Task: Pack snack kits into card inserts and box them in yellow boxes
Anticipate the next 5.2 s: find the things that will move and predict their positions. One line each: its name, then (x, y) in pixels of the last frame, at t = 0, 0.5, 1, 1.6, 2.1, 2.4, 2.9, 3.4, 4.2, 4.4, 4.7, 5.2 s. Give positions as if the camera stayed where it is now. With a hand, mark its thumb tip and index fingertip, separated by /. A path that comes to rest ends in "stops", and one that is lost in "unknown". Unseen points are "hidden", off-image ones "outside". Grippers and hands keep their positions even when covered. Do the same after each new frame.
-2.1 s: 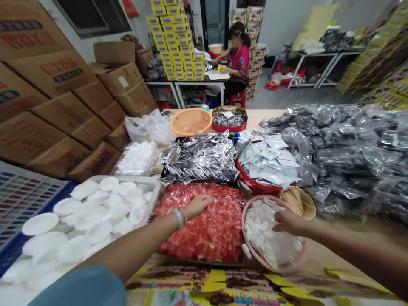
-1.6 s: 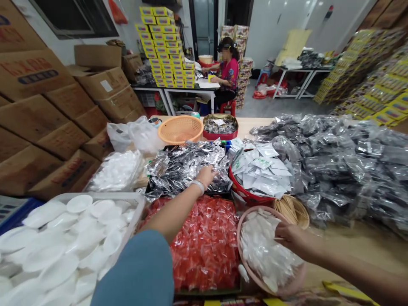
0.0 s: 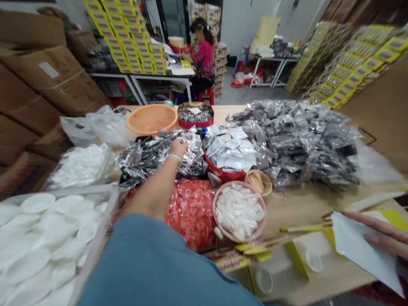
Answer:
white paper sachet: (241, 208) (259, 278) (236, 274) hidden hidden hidden hidden hidden hidden (234, 271) stops
silver foil sachet: (186, 144) (232, 270) (225, 271) stops
white sachet with green print: hidden hidden hidden hidden hidden hidden hidden hidden hidden (229, 133) (358, 217) (291, 260)
silver foil sachet: hidden hidden hidden hidden hidden hidden hidden (184, 141) (192, 160) (190, 186) hidden hidden
left hand: (188, 142)/(188, 145) (229, 278)/(221, 273) (196, 301)/(195, 278) (184, 194)/(184, 198) (175, 172)/(178, 184) (186, 176)/(187, 175) (186, 158)/(185, 161) (186, 142)/(185, 142) (198, 155)/(198, 162) (196, 185)/(194, 192) unknown

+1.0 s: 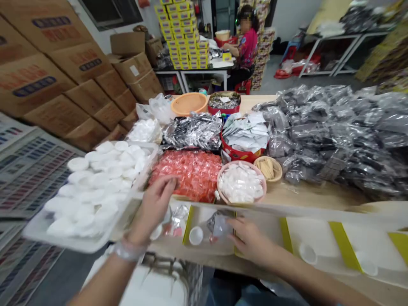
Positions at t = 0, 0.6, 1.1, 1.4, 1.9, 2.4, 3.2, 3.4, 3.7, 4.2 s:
white sachet with green print: hidden hidden hidden hidden hidden hidden hidden (239, 112) (313, 173) (265, 224)
silver foil sachet: hidden hidden hidden hidden hidden (204, 119) (203, 130) (189, 135) hidden hidden
left hand: (175, 192)/(181, 188) (196, 159)/(196, 162) (192, 139)/(192, 149) (200, 146)/(201, 146) (202, 132)/(202, 135) (205, 120)/(205, 121) (207, 126)/(208, 133) (192, 133)/(193, 143) unknown
right hand: (227, 226)/(220, 214) (261, 163)/(264, 165) (260, 156)/(264, 161) (263, 152)/(265, 157) (258, 158)/(260, 159) (237, 174)/(233, 172) (238, 129)/(241, 126) (241, 113)/(243, 109) (308, 175)/(295, 160) (272, 233)/(263, 218)

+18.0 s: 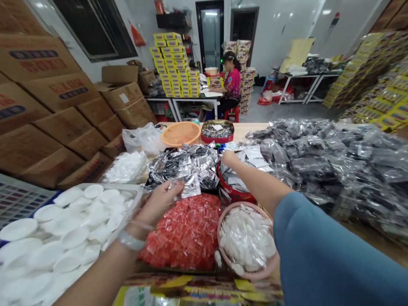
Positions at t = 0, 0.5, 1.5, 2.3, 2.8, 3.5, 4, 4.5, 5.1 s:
white sachet with green print: (226, 155) outside outside stops
silver foil sachet: (189, 186) outside outside stops
clear bags of dark slices: hidden hidden hidden hidden hidden hidden (354, 183) (325, 166) (403, 171)
left hand: (188, 183)/(181, 190) outside outside outside (309, 248)/(301, 233) (356, 191)/(357, 194) (363, 182)/(361, 188) (323, 168)/(320, 171) outside/(384, 139)
right hand: (216, 151)/(218, 153) outside outside unknown

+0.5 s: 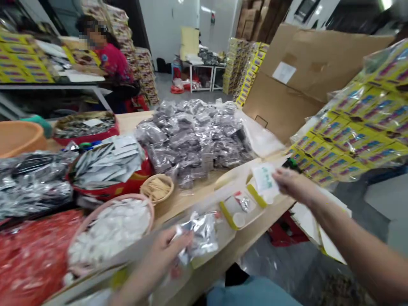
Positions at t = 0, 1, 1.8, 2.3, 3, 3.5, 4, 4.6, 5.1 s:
white sachet with green print: (265, 179) (261, 187) stops
silver foil sachet: (201, 234) (268, 182) stops
clear bag of dark slices: hidden hidden hidden hidden hidden hidden hidden (228, 124) (227, 102)
clear bags of dark slices: hidden hidden hidden hidden hidden (197, 146) (189, 139) (190, 128) (208, 157)
left hand: (209, 228)/(203, 241) (231, 265)/(228, 261) (200, 290)/(196, 263) (43, 230)/(67, 214) (200, 151)/(203, 153) (198, 143)/(199, 148) (187, 141)/(187, 144) (190, 113)/(183, 108) (218, 142)/(219, 141)
right hand: (272, 172)/(280, 178) (275, 197)/(269, 196) unknown

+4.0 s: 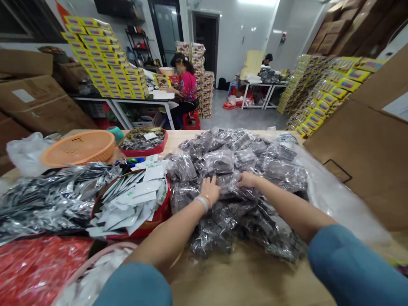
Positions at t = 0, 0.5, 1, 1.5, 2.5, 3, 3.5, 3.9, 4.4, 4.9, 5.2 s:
clear bag of dark slices: hidden (292, 197) (310, 187) (276, 177) outside stops
clear bags of dark slices: (224, 187) (223, 218) outside hidden hidden hidden hidden hidden hidden hidden hidden
left hand: (220, 190)/(220, 193) (229, 208)/(223, 172) outside/(278, 293) unknown
right hand: (238, 184)/(240, 182) (286, 200)/(285, 195) (364, 193)/(367, 192) (284, 173)/(288, 179) unknown

